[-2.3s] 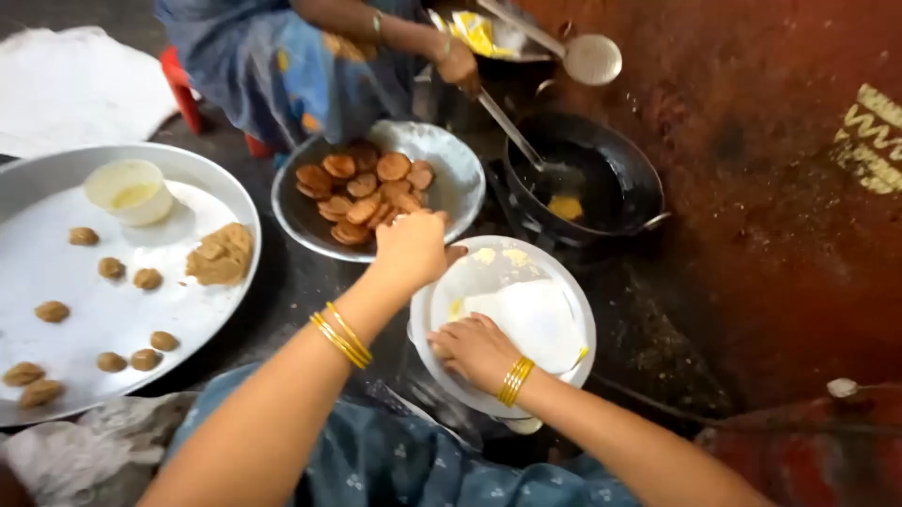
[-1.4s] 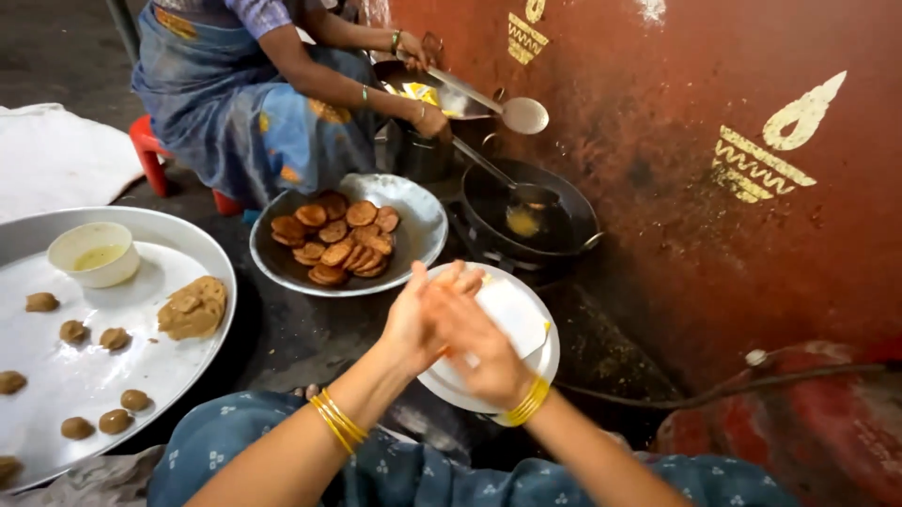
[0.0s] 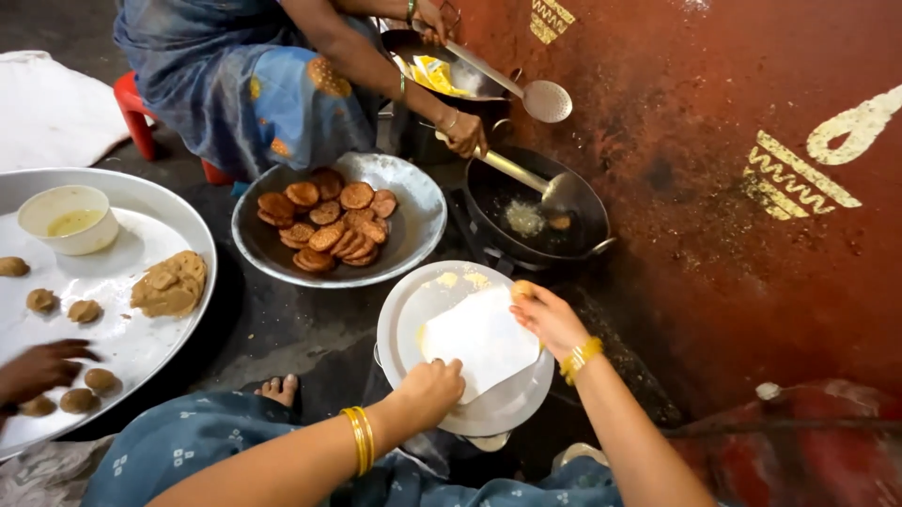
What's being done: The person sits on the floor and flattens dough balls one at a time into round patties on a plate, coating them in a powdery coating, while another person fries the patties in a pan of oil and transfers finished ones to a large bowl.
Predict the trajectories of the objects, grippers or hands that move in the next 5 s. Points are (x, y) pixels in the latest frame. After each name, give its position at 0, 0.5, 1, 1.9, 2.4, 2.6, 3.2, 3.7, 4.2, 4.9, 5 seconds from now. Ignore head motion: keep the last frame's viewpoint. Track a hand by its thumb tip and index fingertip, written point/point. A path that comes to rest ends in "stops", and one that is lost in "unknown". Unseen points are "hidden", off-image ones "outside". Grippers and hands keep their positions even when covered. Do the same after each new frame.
white plastic sheet: (479, 342) (478, 359) (474, 360) (474, 366) (496, 344) (499, 343) (504, 354) stops
tan dough piece: (521, 292) (455, 282) (459, 277) (499, 355) (492, 361) (489, 363) (479, 370) (485, 355) (484, 357) (493, 359) (494, 360)
left hand: (439, 399)/(447, 390) (445, 372)/(437, 345) (427, 367)/(427, 346) (439, 334)/(448, 320) (436, 348)/(445, 324) (440, 356)/(446, 333) (448, 381)/(460, 318) (445, 379)/(450, 311) (449, 356)/(475, 325) (440, 385)/(471, 311) (440, 385)/(470, 311)
right hand: (525, 297)/(520, 285) (469, 283)/(455, 267) (464, 284)/(455, 274) (506, 360)/(496, 347) (468, 392)/(473, 346) (459, 407)/(473, 347) (487, 363)/(470, 345) (481, 389)/(480, 349) (467, 408)/(486, 348) (453, 443)/(472, 367) (461, 441)/(480, 362)

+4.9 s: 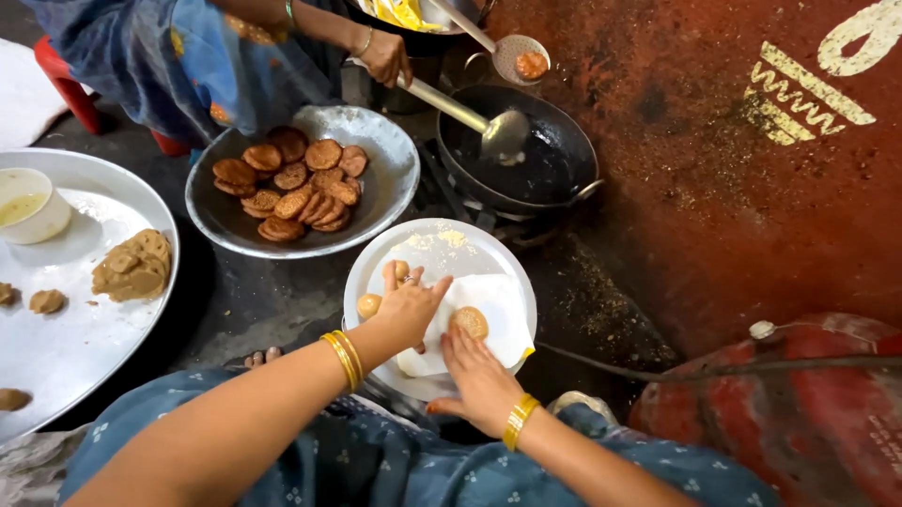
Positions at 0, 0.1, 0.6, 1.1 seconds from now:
left hand: (419, 352)/(446, 274) (419, 353)/(445, 275) (420, 352)/(448, 275) (420, 348)/(444, 303)
right hand: (432, 411)/(448, 333) (439, 408)/(456, 328) (458, 374)/(474, 311) (431, 406)/(444, 334)

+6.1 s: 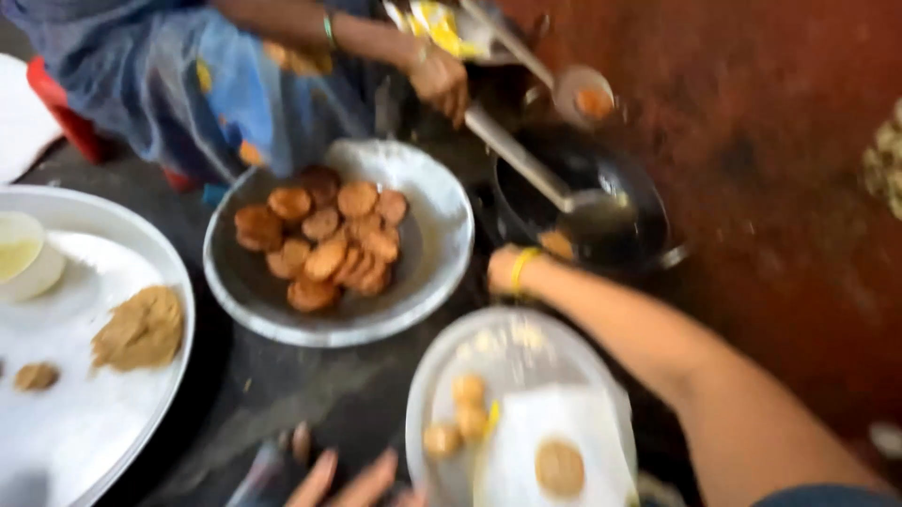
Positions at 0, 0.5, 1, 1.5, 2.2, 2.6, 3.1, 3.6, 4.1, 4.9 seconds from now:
tan dough piece: (560, 468) (567, 433) (534, 440) (530, 441) (548, 449) (539, 438) (556, 454) (549, 446) (537, 442) (556, 449)
left hand: (381, 492)/(415, 478) (500, 490)/(501, 470) (485, 480)/(490, 422) (472, 494)/(500, 413) (474, 492)/(498, 412) stops
right hand: (494, 286)/(502, 280) (567, 485)/(564, 437) (597, 471)/(593, 436) outside/(544, 429) outside/(550, 460) (531, 498)/(546, 421) outside/(527, 486) outside/(562, 452) (521, 502)/(534, 424) outside/(551, 468)

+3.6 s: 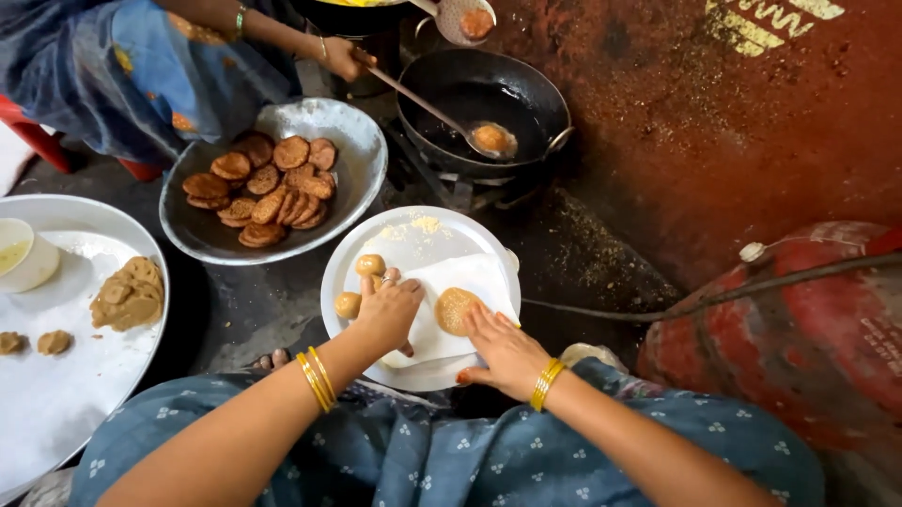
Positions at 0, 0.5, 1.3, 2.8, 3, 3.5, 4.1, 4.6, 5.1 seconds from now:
white plastic sheet: (451, 307) (451, 307) (451, 307) (451, 307) (451, 307) (451, 307) (451, 307) (451, 307) (433, 320)
left hand: (404, 358)/(416, 298) (409, 357)/(421, 296) (407, 355)/(419, 295) (404, 353)/(415, 294) (404, 352)/(414, 295) (402, 351)/(412, 297) (401, 296)/(400, 276) (401, 287)/(395, 264) (441, 292)/(423, 282)
right hand: (458, 377)/(467, 313) (437, 352)/(445, 299) (458, 385)/(460, 327) (459, 380)/(469, 315) (459, 374)/(467, 310) (434, 365)/(448, 298) (473, 345)/(487, 289) (438, 361)/(442, 300) (480, 305)/(478, 298)

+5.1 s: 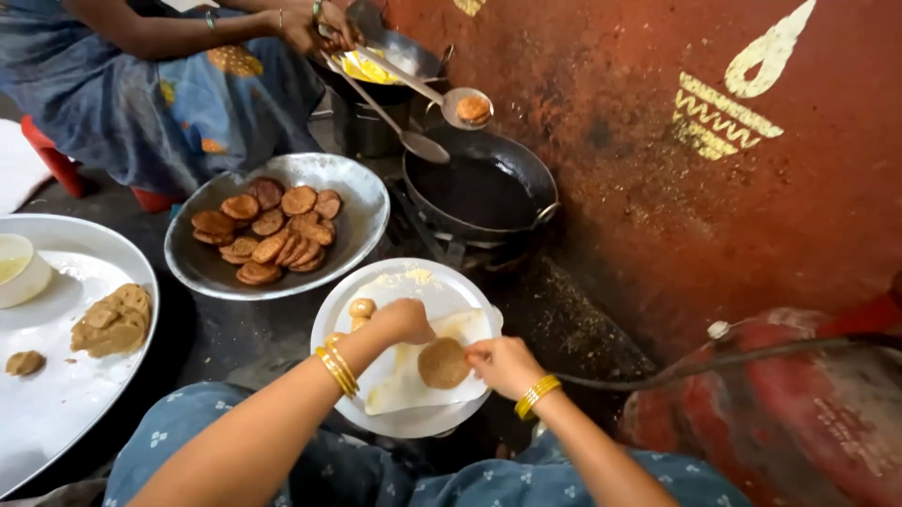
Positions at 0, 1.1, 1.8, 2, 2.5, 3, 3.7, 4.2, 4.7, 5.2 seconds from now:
white plastic sheet: (423, 366) (446, 361) stops
tan dough piece: (444, 363) (525, 253) (475, 228) (472, 222) (461, 201) stops
tan dough piece: (362, 308) (362, 308) (362, 308) (362, 308) (375, 298) (377, 289) (384, 341) (380, 336) (376, 332) (435, 292)
left hand: (432, 339)/(415, 328) (439, 347)/(415, 321) (383, 357)/(376, 353) (348, 287)/(335, 279) (349, 265)/(345, 255) (339, 260)/(345, 260) (391, 293)/(422, 295) (397, 280)/(441, 278) (383, 287)/(437, 302) (288, 230)/(328, 231)
right hand: (469, 355)/(467, 348) (533, 245)/(521, 247) (485, 218)/(480, 212) (454, 209)/(453, 202) (371, 301)/(373, 295) (374, 294)/(379, 275) (393, 321)/(387, 278) (354, 363)/(362, 303) (348, 331)/(367, 263) (436, 279)/(429, 268)

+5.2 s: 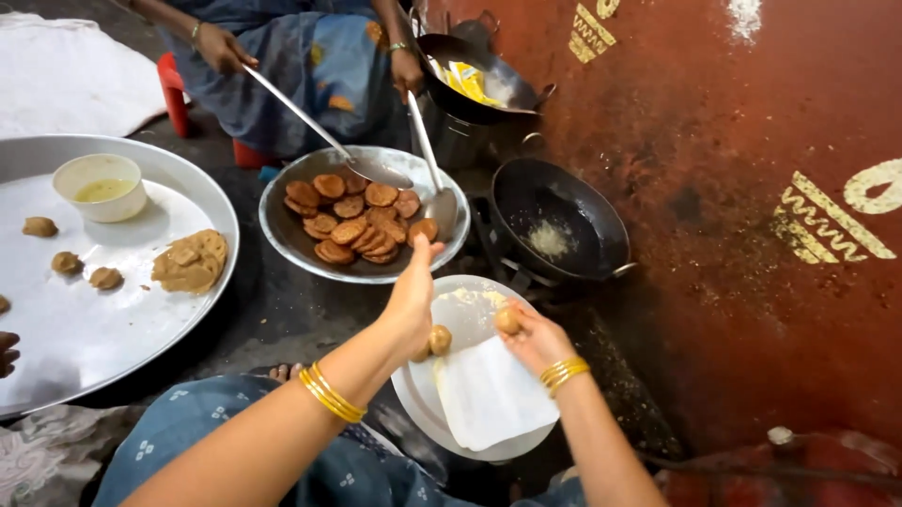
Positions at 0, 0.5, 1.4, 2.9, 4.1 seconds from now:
white plastic sheet: (496, 393) (496, 393) (493, 392) (504, 419) (494, 389)
tan dough piece: (507, 321) (502, 301) (504, 307) (506, 407) (495, 393)
tan dough ball: (420, 352) (420, 352) (420, 352) (420, 359) (416, 314)
left hand: (416, 237)/(439, 243) (440, 251)/(468, 264) (465, 441)/(471, 435) (452, 421)/(450, 390) (431, 372)/(429, 366)
right hand: (512, 310)/(504, 297) (505, 306)/(500, 293) (503, 315)/(501, 301) (436, 376)/(406, 346) (470, 451)/(489, 387)

